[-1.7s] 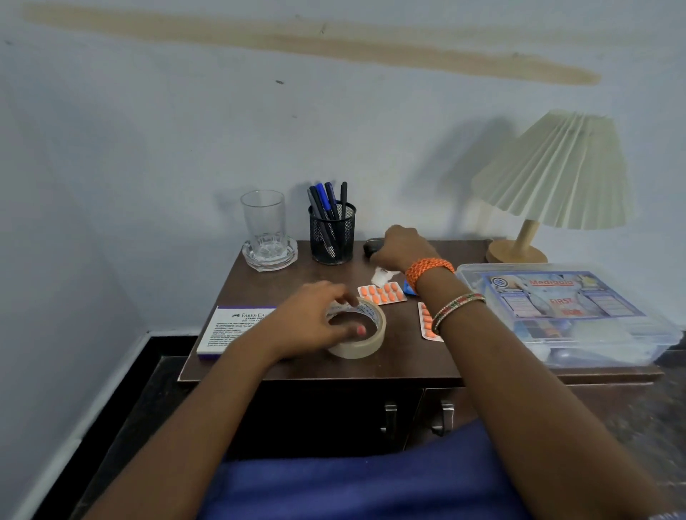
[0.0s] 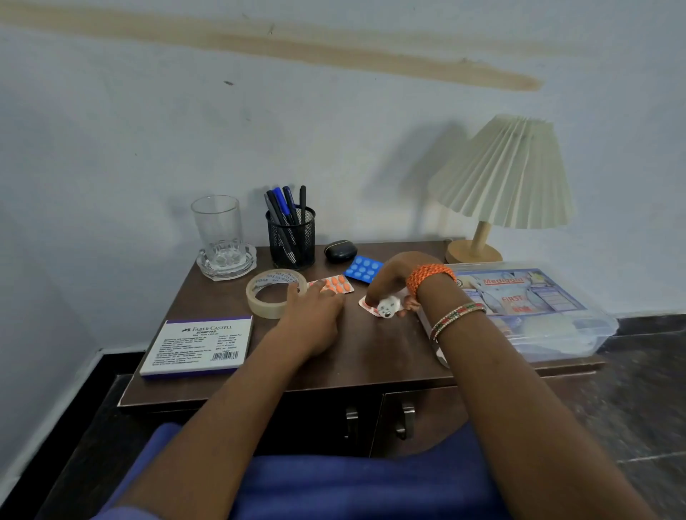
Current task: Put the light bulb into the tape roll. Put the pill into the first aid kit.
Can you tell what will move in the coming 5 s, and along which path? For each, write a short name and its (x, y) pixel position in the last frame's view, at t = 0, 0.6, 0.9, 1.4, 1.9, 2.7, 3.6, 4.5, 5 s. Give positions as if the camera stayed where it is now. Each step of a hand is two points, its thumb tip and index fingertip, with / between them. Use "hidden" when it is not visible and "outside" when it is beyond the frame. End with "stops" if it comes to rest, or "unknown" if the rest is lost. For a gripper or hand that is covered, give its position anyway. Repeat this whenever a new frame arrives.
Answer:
small white light bulb: (388, 307) (334, 248) (279, 262) (278, 286) (286, 288) stops
clear plastic first aid box: (520, 309) (520, 309) (520, 309) (520, 309) (520, 309) (464, 309) (424, 309) (425, 326) (425, 338)
left hand: (330, 309)/(337, 299) (281, 274)/(296, 263) (240, 283)/(253, 274) (242, 294)/(258, 286) (375, 286)/(389, 273) (442, 345)/(456, 300) (393, 341)/(412, 293) (396, 368)/(419, 313) (368, 333)/(415, 298)
right hand: (371, 306)/(388, 313) (324, 230)/(331, 237) (267, 275)/(281, 250) (283, 290)/(279, 266) (423, 218)/(422, 230) (521, 283)/(529, 277) (464, 370)/(450, 295) (457, 412)/(451, 324) (477, 368)/(453, 337)

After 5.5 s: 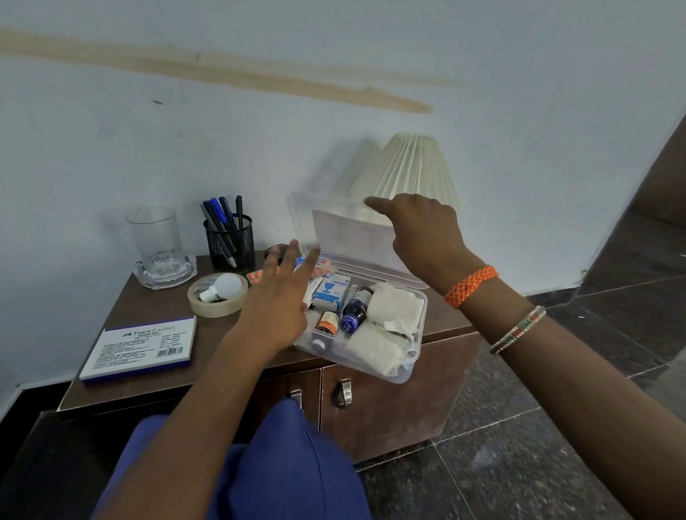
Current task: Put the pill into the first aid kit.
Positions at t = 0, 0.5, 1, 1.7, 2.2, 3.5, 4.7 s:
blue pill blister pack: (308, 260) (308, 260) (308, 260) (308, 260) (304, 261) (271, 245) (381, 348)
left hand: (303, 302)/(316, 238) (287, 308)/(282, 299) (289, 306)/(287, 295) (237, 270)/(240, 245) (249, 271)/(256, 248) (253, 237)/(267, 244) (341, 308)/(350, 310)
right hand: (411, 217)/(368, 185) (430, 211)/(403, 176) (422, 226)/(403, 190) (294, 233)/(285, 229) (299, 274)/(305, 265) (294, 243)/(267, 240) (391, 318)/(388, 324)

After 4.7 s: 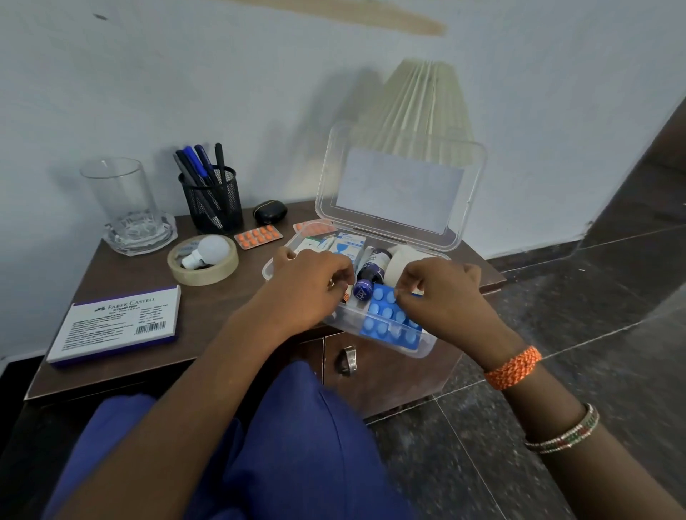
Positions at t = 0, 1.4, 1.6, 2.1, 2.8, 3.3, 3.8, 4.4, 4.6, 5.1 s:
orange pill blister pack: (258, 237) (259, 239) (265, 246) (255, 198) (299, 222) (402, 288) (395, 322) stops
left hand: (345, 273)/(355, 274) (195, 230)/(208, 221) (198, 231)/(209, 223) (233, 214)/(236, 211) (280, 235)/(286, 232) (348, 268)/(358, 261) (336, 267)/(356, 271) (258, 234)/(277, 229) (245, 227)/(259, 222) (247, 229)/(259, 219)
right hand: (401, 282)/(398, 288) (264, 239)/(250, 228) (257, 242)/(257, 227) (267, 193)/(272, 194) (311, 206)/(306, 183) (409, 280)/(418, 272) (401, 281)/(405, 289) (288, 186)/(281, 190) (295, 205)/(284, 198) (301, 217)/(297, 216)

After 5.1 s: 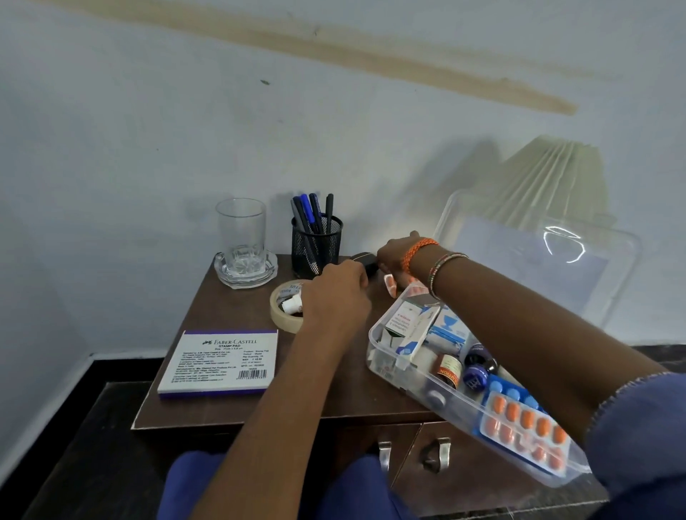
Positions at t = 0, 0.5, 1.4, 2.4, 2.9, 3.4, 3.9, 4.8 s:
orange pill blister pack: (402, 285) (370, 250) (535, 384) (538, 430) (538, 430) (538, 430) (545, 389) (547, 362)
clear plastic first aid box: (472, 381) (472, 381) (472, 381) (459, 364) (495, 371) (475, 365) (485, 345) (492, 330)
left hand: (356, 286)/(366, 276) (360, 267)/(349, 258) (490, 335)/(499, 328) (473, 327)/(487, 324) (537, 407)/(526, 264) (504, 410)/(531, 368) (505, 397)/(517, 354) (437, 351)/(477, 317)
right hand: (397, 276)/(393, 275) (382, 243)/(384, 239) (528, 354)/(531, 341) (615, 281)/(599, 281) (615, 350)/(610, 326) (626, 437)/(567, 383) (552, 400)/(552, 349) (566, 376)/(560, 340)

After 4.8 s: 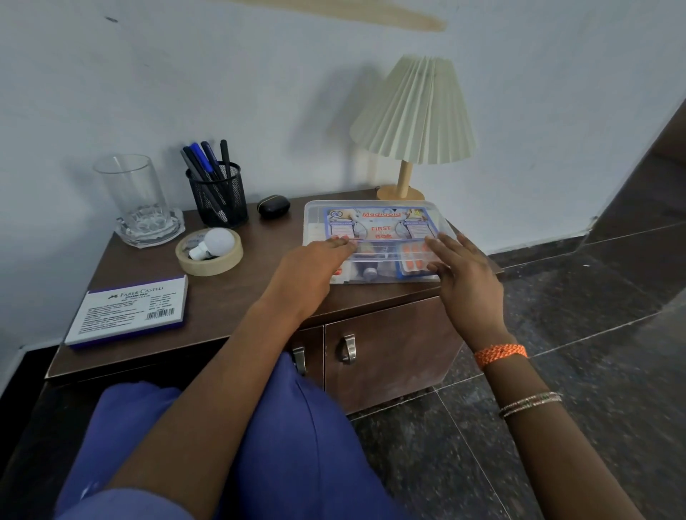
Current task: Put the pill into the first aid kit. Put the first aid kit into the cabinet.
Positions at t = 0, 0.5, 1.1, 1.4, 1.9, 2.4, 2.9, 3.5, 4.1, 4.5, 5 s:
orange pill blister pack: (420, 257) (451, 247) (458, 250) stops
clear plastic first aid box: (377, 240) (403, 237) (409, 242) stops
brown cabinet door with metal handle: (393, 352) (393, 352) (393, 352) (414, 366) (420, 371) (440, 396) (519, 432) (553, 420) (550, 415) (548, 396) (548, 396)
brown cabinet door with metal handle: (193, 370) (193, 370) (193, 370) (193, 370) (193, 370) (193, 370) (193, 370) (193, 370) (193, 370) (193, 370) (231, 377)
left hand: (328, 264)/(359, 230) (378, 273)/(393, 236) (367, 281)/(385, 266) (344, 329)/(353, 323) (346, 322)/(350, 339) (363, 370)/(387, 382) (415, 403)/(407, 338) (432, 408)/(429, 348) (417, 386)/(408, 345) (339, 363)/(315, 319) (234, 445)/(200, 424)
right hand: (435, 265)/(430, 237) (473, 254)/(469, 230) (365, 345)/(380, 327) (360, 335)/(365, 344) (412, 320)/(426, 349) (424, 339)/(472, 333) (515, 382)/(505, 354) (555, 375)/(566, 359) (554, 373)/(556, 335) (381, 357)/(371, 334) (296, 370)/(307, 351)

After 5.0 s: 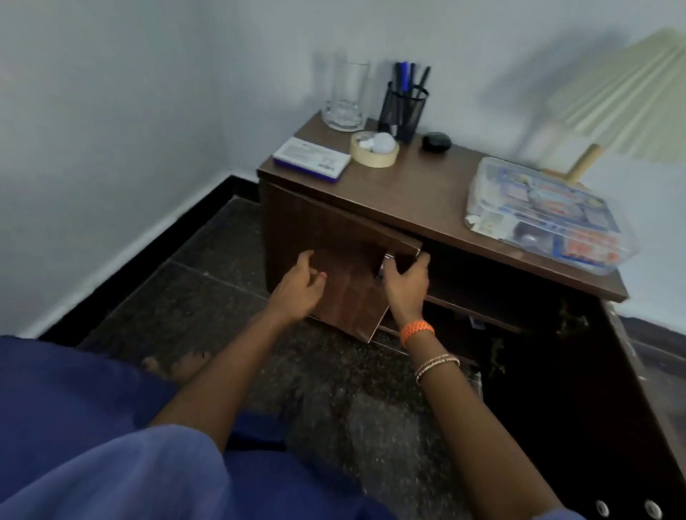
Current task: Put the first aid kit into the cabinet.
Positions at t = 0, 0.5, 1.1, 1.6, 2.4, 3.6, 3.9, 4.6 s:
brown cabinet door with metal handle: (330, 263) (316, 278) (301, 297) (273, 301) (219, 275) (226, 249) stops
left hand: (325, 271)/(313, 249) (346, 248)/(286, 236) (323, 272)/(272, 233) (278, 284)/(270, 272) (191, 247)/(178, 242) (331, 156)/(319, 128) (456, 196)/(449, 161) (526, 195)/(486, 183)
right hand: (387, 257)/(401, 252) (396, 302)/(377, 308) (326, 281)/(315, 268) (269, 257)/(251, 233) (207, 257)/(220, 214) (344, 137)/(339, 122) (575, 146)/(568, 135) (637, 239)/(626, 235)

